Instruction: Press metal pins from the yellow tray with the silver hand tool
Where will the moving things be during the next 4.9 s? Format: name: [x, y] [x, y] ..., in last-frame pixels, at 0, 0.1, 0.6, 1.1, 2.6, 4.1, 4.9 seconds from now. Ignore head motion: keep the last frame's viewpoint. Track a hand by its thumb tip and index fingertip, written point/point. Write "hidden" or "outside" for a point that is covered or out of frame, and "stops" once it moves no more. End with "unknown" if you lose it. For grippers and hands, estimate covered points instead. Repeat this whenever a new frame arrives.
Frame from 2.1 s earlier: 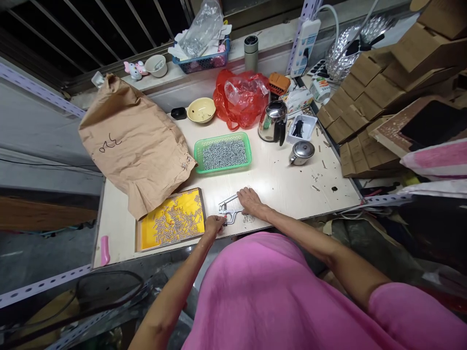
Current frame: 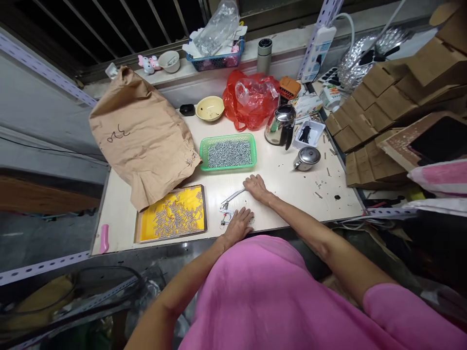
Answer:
silver hand press pliers: [231, 206] [229, 206] [226, 207] [223, 212] [233, 204] [233, 206] [238, 202]
left hand: [251, 229]/[255, 215] [251, 230]/[255, 215] [205, 227]/[208, 226] [185, 211]/[188, 214] [230, 213]/[229, 218] [230, 214]/[229, 217] [247, 206]/[246, 202]
right hand: [248, 188]/[245, 189] [243, 190]/[239, 191] [219, 219]/[220, 220] [224, 185]/[220, 177] [254, 205]/[248, 206] [246, 206]/[243, 196] [250, 205]/[249, 200]

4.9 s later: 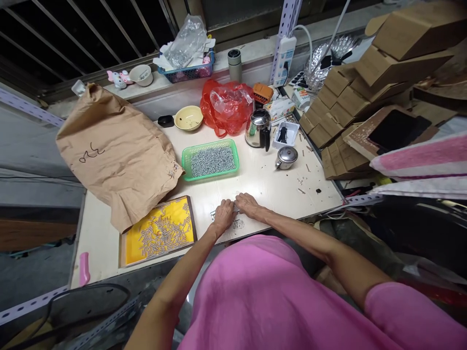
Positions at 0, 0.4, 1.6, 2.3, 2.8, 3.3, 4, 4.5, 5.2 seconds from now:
silver hand press pliers: [225, 210] [224, 209] [214, 216] [211, 221] [217, 219] [219, 218] [218, 217] [217, 219] [223, 212]
left hand: [236, 212]/[235, 208] [234, 207]/[234, 209] [198, 237]/[202, 233] [174, 223]/[177, 225] [211, 229]/[210, 229] [218, 229]/[214, 232] [222, 229]/[217, 230] [221, 229]/[217, 232] [229, 219]/[231, 210]
right hand: [239, 210]/[237, 205] [238, 204]/[238, 206] [213, 230]/[216, 230] [227, 207]/[224, 205] [238, 220]/[238, 220] unknown

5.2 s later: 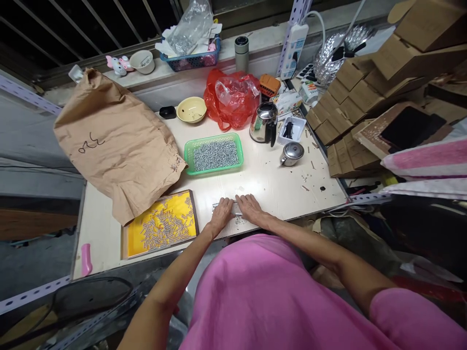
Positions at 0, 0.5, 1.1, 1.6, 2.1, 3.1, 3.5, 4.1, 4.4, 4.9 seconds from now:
left hand: [232, 214]/[233, 205] [240, 212]/[239, 206] [239, 205]/[239, 206] [242, 222]/[246, 212] [244, 236]/[246, 227] [179, 221]/[181, 224] [215, 218]/[214, 221] [219, 219]/[218, 223] stops
right hand: [241, 214]/[235, 198] [244, 214]/[243, 205] [242, 204]/[245, 206] [245, 200]/[243, 197] [218, 219]/[219, 221] [238, 214]/[236, 213] [243, 210]/[242, 212] [247, 209]/[242, 211] stops

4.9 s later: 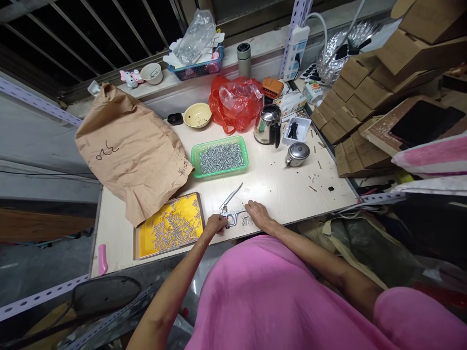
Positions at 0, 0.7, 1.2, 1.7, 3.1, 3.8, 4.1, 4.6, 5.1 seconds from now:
silver hand press pliers: [231, 208] [231, 209] [230, 209] [233, 206] [227, 209] [219, 210] [220, 213] [228, 208] [229, 207]
left hand: [227, 223]/[224, 225] [230, 222]/[226, 225] [227, 221]/[225, 227] [241, 210]/[241, 199] [252, 228]/[253, 212] [192, 222]/[194, 220] [191, 221]/[194, 222] [219, 216]/[220, 213] [223, 217]/[222, 219]
right hand: [254, 211]/[248, 212] [248, 213]/[237, 191] [247, 209]/[241, 197] [246, 207]/[242, 200] [238, 190]/[235, 191] [207, 207]/[207, 208] [215, 182]/[208, 171] [246, 212]/[243, 212] [249, 212]/[244, 212]

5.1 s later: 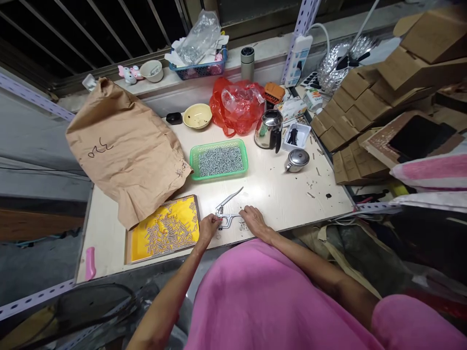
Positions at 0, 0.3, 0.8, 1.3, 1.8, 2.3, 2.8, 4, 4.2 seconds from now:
left hand: [221, 221]/[220, 223] [220, 222]/[220, 223] [220, 223]/[219, 226] [221, 224]/[220, 227] [223, 225]/[219, 229] [223, 224]/[220, 227] [222, 224]/[219, 228] [239, 210]/[239, 209] [237, 210]/[238, 208]
right hand: [248, 216]/[242, 216] [249, 216]/[242, 216] [249, 217]/[242, 217] [249, 217]/[242, 217] [250, 217]/[242, 216] [243, 220]/[237, 202] [241, 219]/[234, 197] [244, 208]/[244, 207] [244, 208]/[244, 206]

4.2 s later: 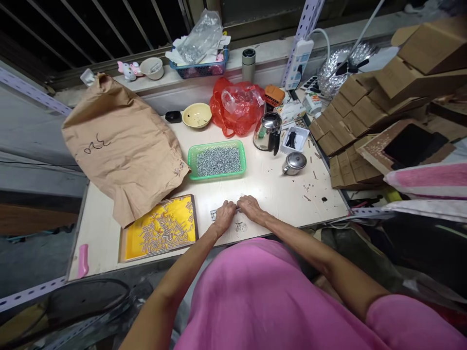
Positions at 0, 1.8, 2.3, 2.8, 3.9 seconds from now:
silver hand press pliers: [225, 211] [217, 207] [217, 207] [216, 217] [220, 211]

